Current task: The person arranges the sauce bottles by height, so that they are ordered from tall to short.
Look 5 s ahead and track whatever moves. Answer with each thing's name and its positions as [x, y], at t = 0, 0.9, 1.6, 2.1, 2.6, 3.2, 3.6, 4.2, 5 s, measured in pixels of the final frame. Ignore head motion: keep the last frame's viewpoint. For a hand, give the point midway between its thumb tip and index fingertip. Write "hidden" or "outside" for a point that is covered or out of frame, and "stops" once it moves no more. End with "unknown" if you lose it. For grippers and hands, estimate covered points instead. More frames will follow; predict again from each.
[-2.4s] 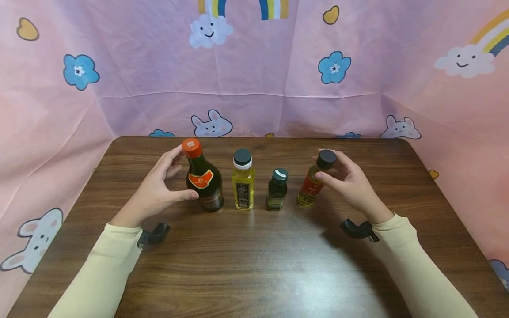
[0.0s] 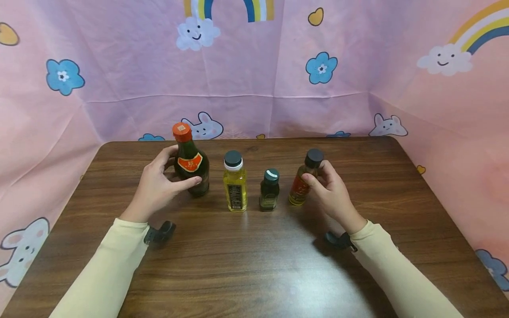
large dark bottle with red cap: [191, 164] [195, 146] [194, 141] stops
left hand: [186, 162] [189, 145] [187, 139] [184, 141] [177, 141] [179, 157] [201, 172] [222, 180] [225, 182]

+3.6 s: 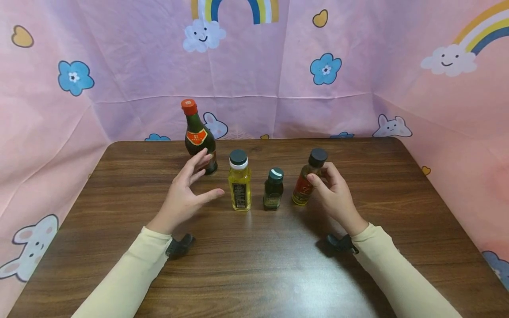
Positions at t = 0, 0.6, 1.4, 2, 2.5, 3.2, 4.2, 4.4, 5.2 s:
yellow oil bottle with black label: [240, 183] [240, 183] [240, 183] [240, 183] [239, 182] [238, 161] [241, 150] stops
left hand: [207, 170] [227, 179] [230, 180] [230, 181] [229, 179] [228, 158] [231, 146] stops

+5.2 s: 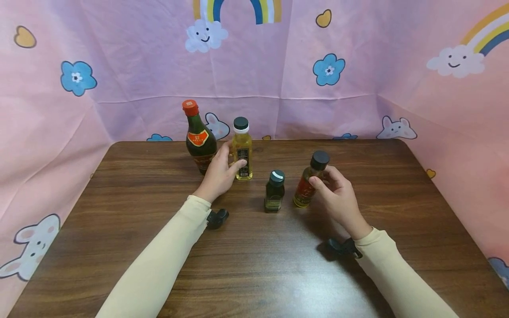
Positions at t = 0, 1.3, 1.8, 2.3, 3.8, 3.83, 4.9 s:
oil bottle with red label: [309, 182] [329, 170] [319, 155] [290, 153] [283, 153] stops
right hand: [303, 173] [324, 159] [312, 144] [283, 141] [297, 150] [297, 153] [265, 181]

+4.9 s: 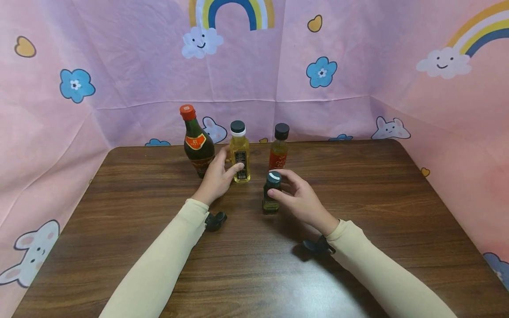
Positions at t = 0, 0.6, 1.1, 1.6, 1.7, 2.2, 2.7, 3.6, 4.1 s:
small dark green bottle: [272, 193] [272, 193] [275, 193] [288, 189] [292, 187] [314, 174] [314, 161] [309, 161] [309, 162]
right hand: [261, 182] [261, 186] [264, 185] [278, 181] [283, 179] [306, 162] [308, 148] [302, 148] [301, 151]

